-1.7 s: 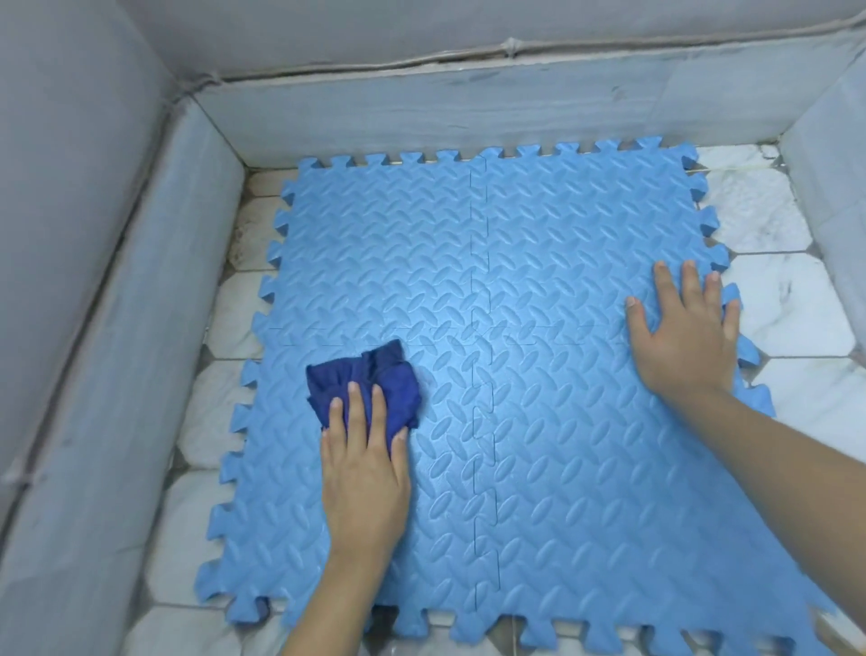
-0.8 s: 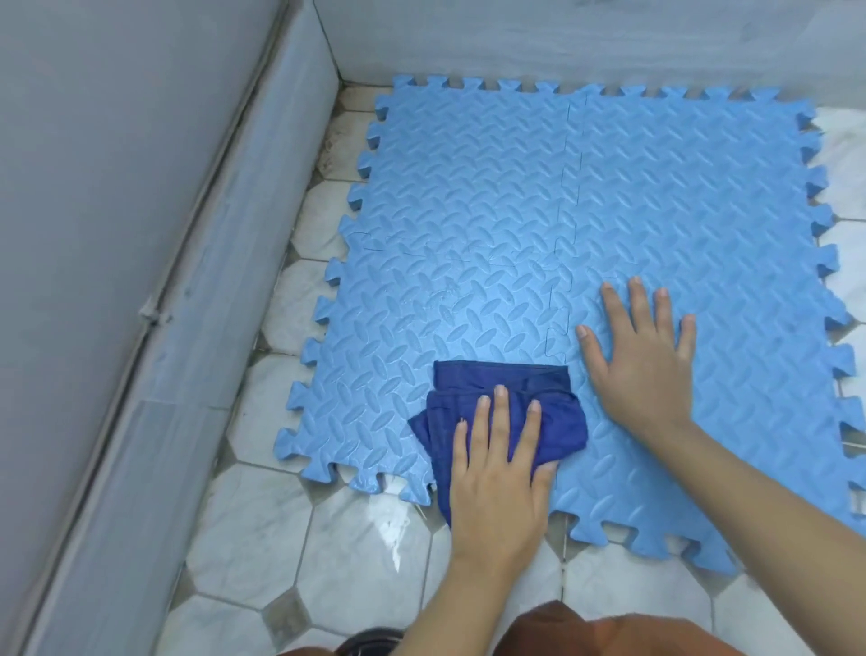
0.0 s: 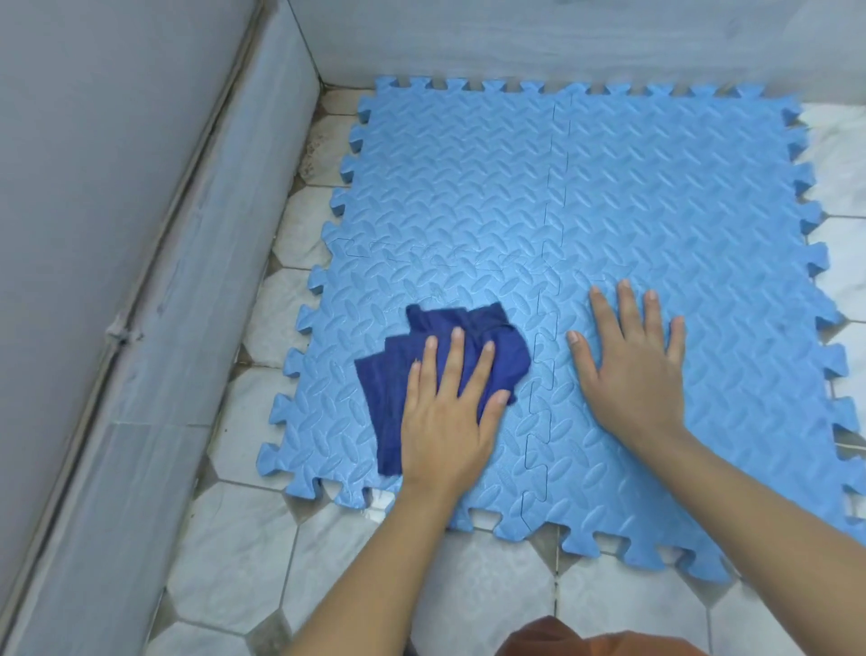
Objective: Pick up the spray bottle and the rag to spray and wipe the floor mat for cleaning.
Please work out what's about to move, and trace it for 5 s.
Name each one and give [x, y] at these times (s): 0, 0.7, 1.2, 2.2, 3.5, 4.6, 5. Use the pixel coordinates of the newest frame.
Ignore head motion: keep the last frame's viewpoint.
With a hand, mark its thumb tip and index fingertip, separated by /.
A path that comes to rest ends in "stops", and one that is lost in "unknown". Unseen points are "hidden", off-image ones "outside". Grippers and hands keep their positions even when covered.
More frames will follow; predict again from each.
dark blue rag: [440, 376] [576, 381] [700, 207] [695, 407] [704, 503] outside outside
left hand: [499, 391]/[484, 346] [638, 425]/[645, 385] [773, 227]/[768, 194] [759, 479]/[782, 444] [761, 589]/[787, 549] outside outside/[864, 326]
right hand: [579, 335]/[603, 293] [819, 378]/[831, 348] [834, 383]/outside outside outside outside outside

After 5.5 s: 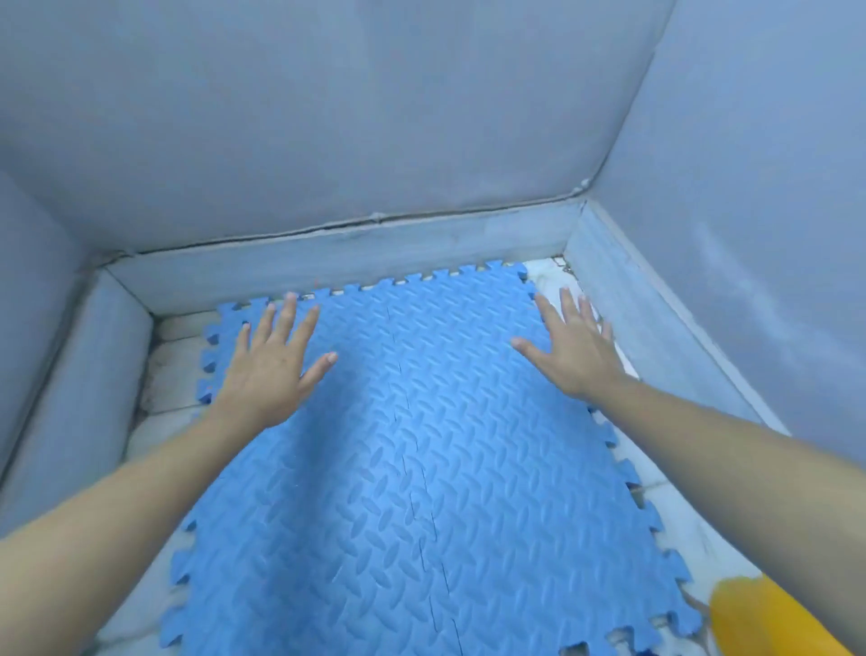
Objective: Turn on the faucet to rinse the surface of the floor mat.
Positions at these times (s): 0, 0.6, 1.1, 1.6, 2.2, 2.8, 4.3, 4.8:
blue interlocking foam floor mat: [406, 426] [411, 430] [405, 383] [372, 246] [358, 218] [377, 256] [426, 270] [334, 299]
left hand: [337, 356]/[312, 311] [271, 435]/[197, 410] [196, 327]/[165, 356] [103, 161]/[75, 198] [108, 167]/[57, 192] [145, 201]/[115, 202] [240, 185]/[205, 175] [53, 201]/[34, 209]
right hand: [515, 338]/[541, 293] [504, 369]/[556, 339] [579, 258]/[597, 272] [570, 85]/[607, 97] outside outside [518, 115]/[567, 125] [357, 158]/[362, 99]

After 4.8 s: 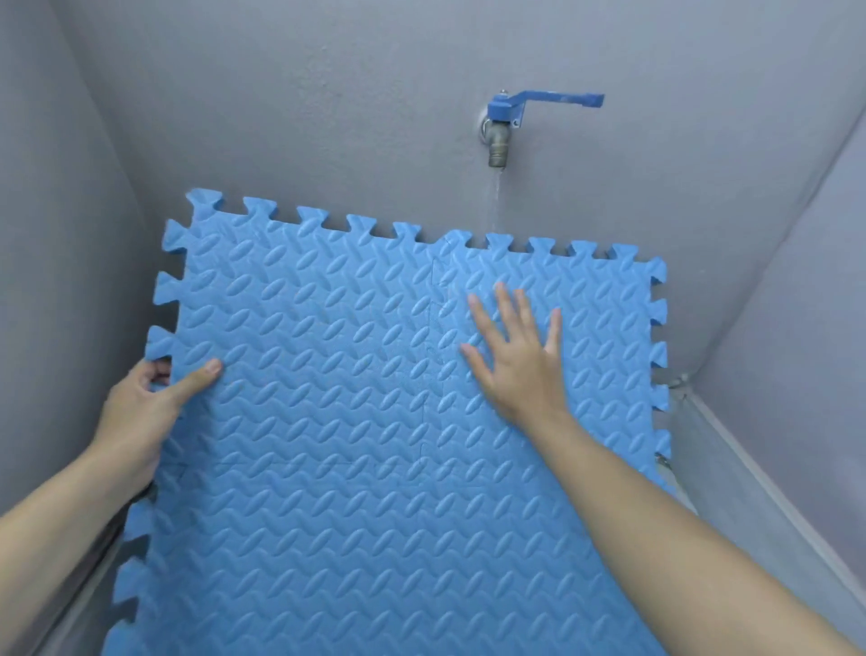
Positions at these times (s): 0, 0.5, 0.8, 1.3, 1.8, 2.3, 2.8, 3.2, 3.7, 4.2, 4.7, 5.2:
blue interlocking foam floor mat: [422, 473] [465, 483] [461, 476] [459, 475] [457, 492] [447, 530] [447, 512] [429, 512] [439, 495] [472, 442] [468, 450] [448, 482]
left hand: [222, 360]/[203, 359] [278, 359]/[254, 364] [274, 351]/[248, 357] [273, 362]/[228, 372] [272, 370]/[229, 383] [339, 417]/[271, 412] [338, 420]/[277, 413] [310, 415]/[246, 414] [301, 379]/[218, 357] [298, 349]/[227, 346] [297, 400]/[227, 392] [259, 418]/[185, 395]
right hand: [469, 344]/[482, 297] outside [380, 355]/[394, 304] [606, 595]/[580, 530] [362, 427]/[349, 377] [437, 529]/[415, 479] [569, 186]/[569, 68] [566, 196]/[560, 77] [654, 430]/[634, 466] [698, 353]/[709, 391] [671, 379]/[713, 376] [670, 453]/[695, 423]

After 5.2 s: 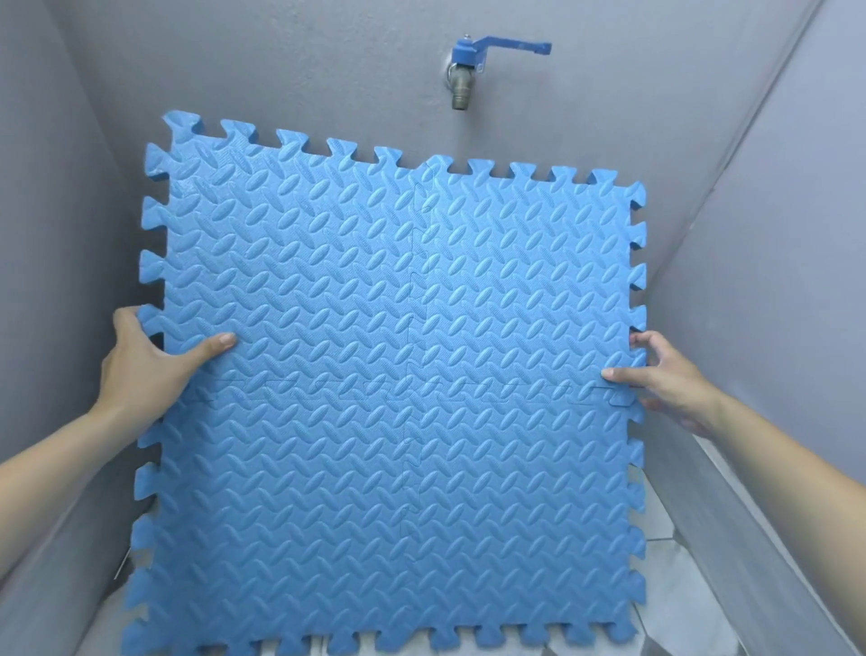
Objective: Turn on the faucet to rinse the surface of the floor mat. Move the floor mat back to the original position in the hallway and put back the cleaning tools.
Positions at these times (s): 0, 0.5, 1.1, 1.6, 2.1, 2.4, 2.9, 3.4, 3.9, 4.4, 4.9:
blue interlocking foam floor mat: [409, 392] [432, 414] [467, 405] hidden hidden hidden hidden hidden hidden hidden hidden
left hand: [237, 334]/[162, 315] [238, 357]/[172, 332] [183, 350]/[97, 320] unknown
right hand: [594, 369]/[618, 348] [652, 420]/[639, 364] [780, 441]/[744, 410] unknown

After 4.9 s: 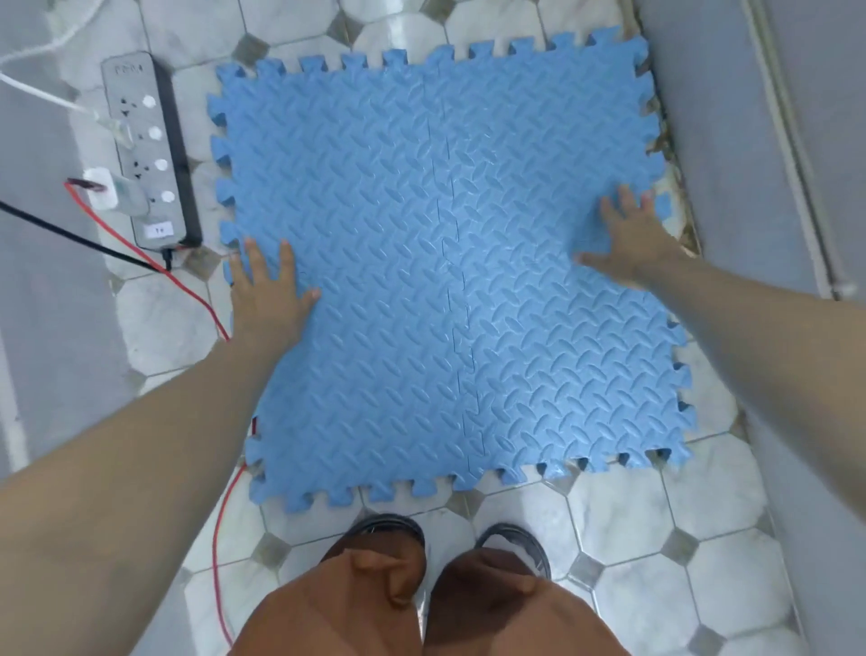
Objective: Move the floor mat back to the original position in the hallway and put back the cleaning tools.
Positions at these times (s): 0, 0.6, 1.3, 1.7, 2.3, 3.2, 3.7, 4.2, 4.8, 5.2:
blue interlocking foam floor mat: [457, 277] [533, 272] [533, 272] [533, 272] hidden hidden hidden hidden hidden hidden
left hand: [318, 288]/[278, 239] [498, 376]/[443, 134] unknown
right hand: [576, 254]/[610, 193] outside outside unknown

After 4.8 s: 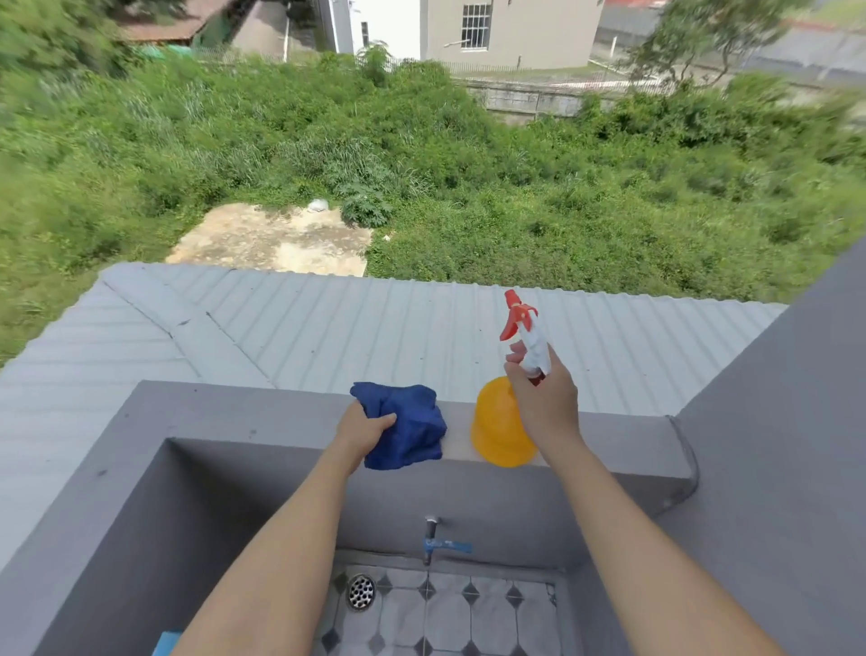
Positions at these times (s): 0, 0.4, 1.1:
dark blue rag: [401, 425] [378, 418] [375, 421]
left hand: [394, 417]/[394, 410] [367, 417]/[320, 371] [414, 441]/[408, 400]
right hand: [513, 363]/[509, 352] [514, 371]/[528, 358] [505, 366]/[535, 374]

